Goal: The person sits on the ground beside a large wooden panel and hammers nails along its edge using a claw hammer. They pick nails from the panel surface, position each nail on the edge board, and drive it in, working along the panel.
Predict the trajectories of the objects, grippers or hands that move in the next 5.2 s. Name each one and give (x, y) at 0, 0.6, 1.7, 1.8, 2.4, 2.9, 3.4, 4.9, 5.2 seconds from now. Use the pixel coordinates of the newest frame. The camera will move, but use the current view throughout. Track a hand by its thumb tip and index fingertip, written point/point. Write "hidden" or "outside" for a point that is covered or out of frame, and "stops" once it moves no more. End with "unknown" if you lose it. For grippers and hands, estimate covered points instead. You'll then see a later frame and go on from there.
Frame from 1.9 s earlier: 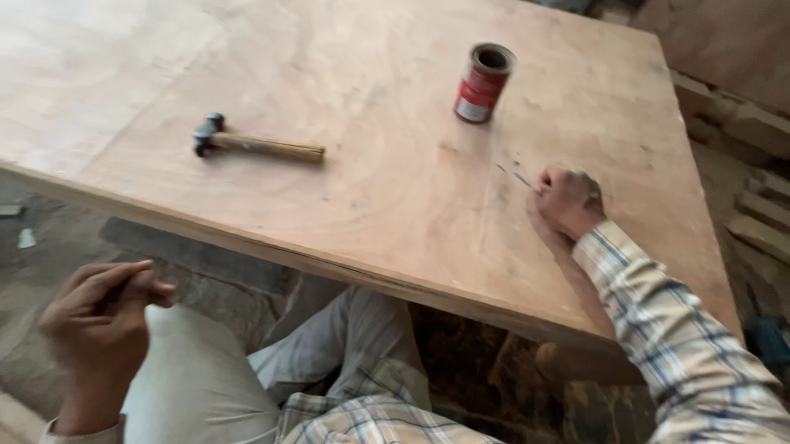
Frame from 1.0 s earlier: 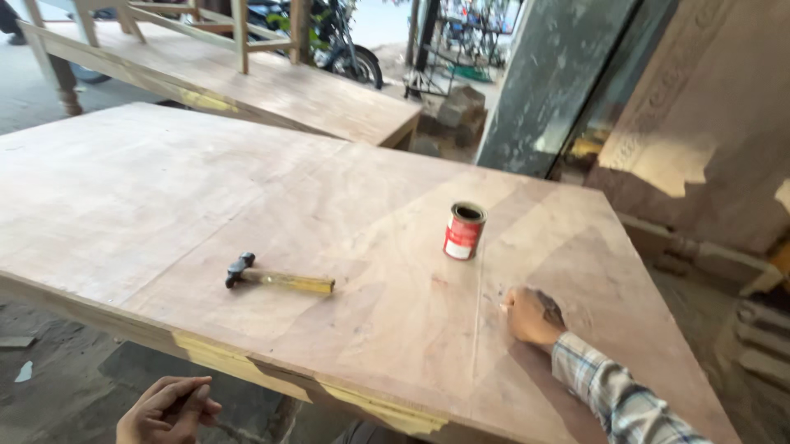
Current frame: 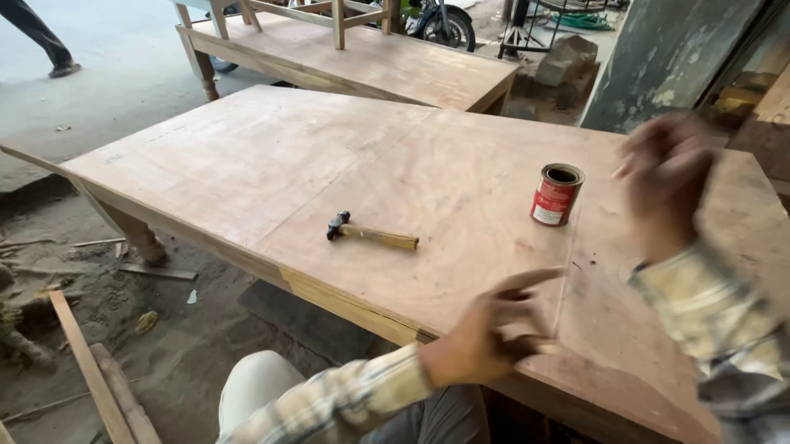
left hand: (547, 351)/(542, 342) (555, 281)/(552, 278) outside outside outside outside outside outside outside
right hand: (644, 135)/(635, 144) (666, 76)/(663, 89) (246, 443)/(253, 443) outside outside (361, 257)/(357, 258) (350, 264)/(352, 263) (346, 244)/(350, 247) (282, 243)/(285, 240)

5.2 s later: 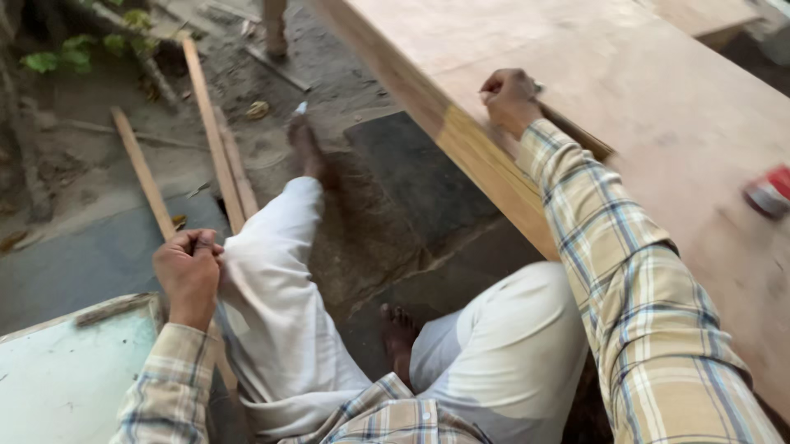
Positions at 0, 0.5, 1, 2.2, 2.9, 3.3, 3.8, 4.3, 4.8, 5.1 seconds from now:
wooden-handled hammer: (565, 126) hidden hidden (542, 62) outside outside (335, 3) outside (326, 2) outside
small metal nail: hidden hidden hidden (382, 68) (387, 48) (388, 46) stops
left hand: (213, 232)/(220, 237) (183, 258)/(189, 263) (183, 265)/(186, 249) (377, 67)/(374, 62) (386, 49)/(384, 44) (386, 45)/(383, 41) stops
right hand: (476, 92)/(480, 89) (420, 13)/(421, 19) (439, 2)/(439, 5) (535, 91)/(536, 97) outside outside outside/(336, 0) outside outside outside

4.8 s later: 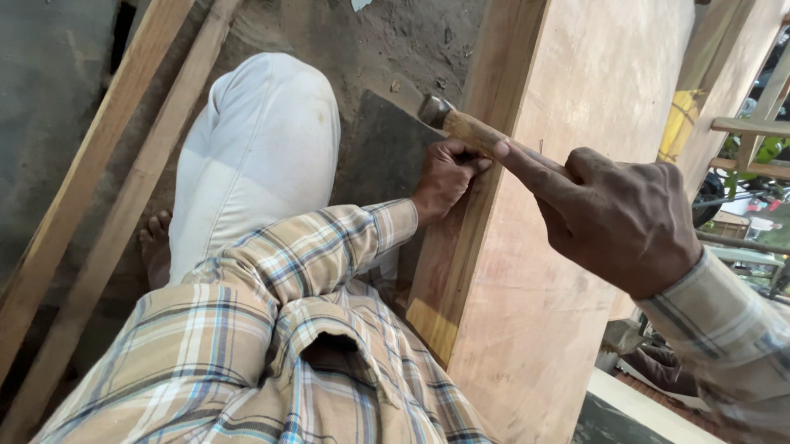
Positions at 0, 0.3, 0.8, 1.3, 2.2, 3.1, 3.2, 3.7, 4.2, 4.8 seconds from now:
wooden-handled hammer: (496, 143) (502, 136) (522, 158) (526, 171) (524, 161) (528, 173) (529, 163) (527, 174) (518, 177) (546, 162)
left hand: (490, 158)/(492, 157) (489, 160)/(491, 158) (503, 208)/(474, 154) (498, 212)/(473, 156) (499, 205)/(474, 151) (496, 207)/(475, 151) (498, 206)/(474, 148) (500, 208)/(473, 153) (497, 208)/(475, 156) (504, 208)/(480, 149)
right hand: (544, 176)/(502, 141) (553, 174)/(509, 135) (558, 189)/(522, 146) (552, 203)/(525, 157) (550, 194)/(527, 157) (569, 208)/(535, 170) (570, 200)/(539, 165) (568, 203)/(530, 170) (575, 204)/(518, 171) (578, 191)/(564, 145)

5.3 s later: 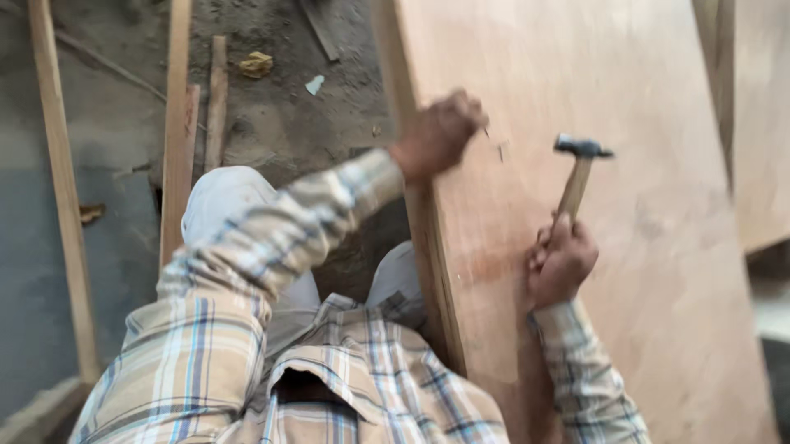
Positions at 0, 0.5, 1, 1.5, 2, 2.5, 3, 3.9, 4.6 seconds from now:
wooden-handled hammer: (571, 197) (564, 188) (564, 192) (560, 186) hidden hidden hidden (573, 160) (558, 94)
small metal nail: (485, 131) hidden hidden hidden hidden hidden hidden (375, 29) (406, 25)
left hand: (458, 132)/(478, 127) (479, 116)/(490, 115) (494, 139)/(485, 139) (487, 125)/(485, 132) (486, 203)/(488, 206) unknown
right hand: (568, 213)/(557, 215) (553, 213)/(545, 216) (552, 217)/(543, 219) (546, 209)/(540, 208) (537, 208)/(536, 207) (522, 260)/(520, 257) (493, 184)/(493, 184) (564, 179)/(556, 187) (558, 134)/(568, 112)

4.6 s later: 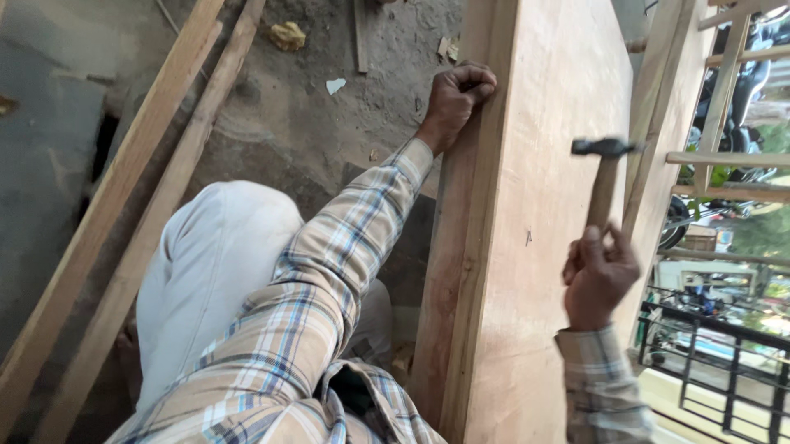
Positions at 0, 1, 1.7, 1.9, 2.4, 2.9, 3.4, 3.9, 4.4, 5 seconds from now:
wooden-handled hammer: (600, 200) (510, 90) (488, 72) (495, 75) (521, 34) (496, 71) (506, 80) (512, 51) (511, 92) (509, 75)
small metal nail: (495, 85) (489, 82) (486, 80) (483, 74) hidden hidden hidden hidden hidden hidden
left hand: (495, 82)/(497, 79) (494, 74)/(498, 68) (492, 72)/(494, 67) (491, 72)/(493, 68) (504, 78)/(487, 44) (504, 98)/(442, 51) (504, 102)/(442, 51) (514, 103)/(449, 52) (514, 108)/(449, 56) (513, 107)/(442, 64)
right hand: (592, 230)/(597, 215) (530, 128)/(518, 87) (512, 115)/(494, 75) (516, 112)/(497, 71) (543, 86)/(532, 36) (521, 106)/(501, 63) (525, 114)/(509, 86) (532, 108)/(517, 67) (532, 124)/(512, 89) (535, 110)/(509, 79)

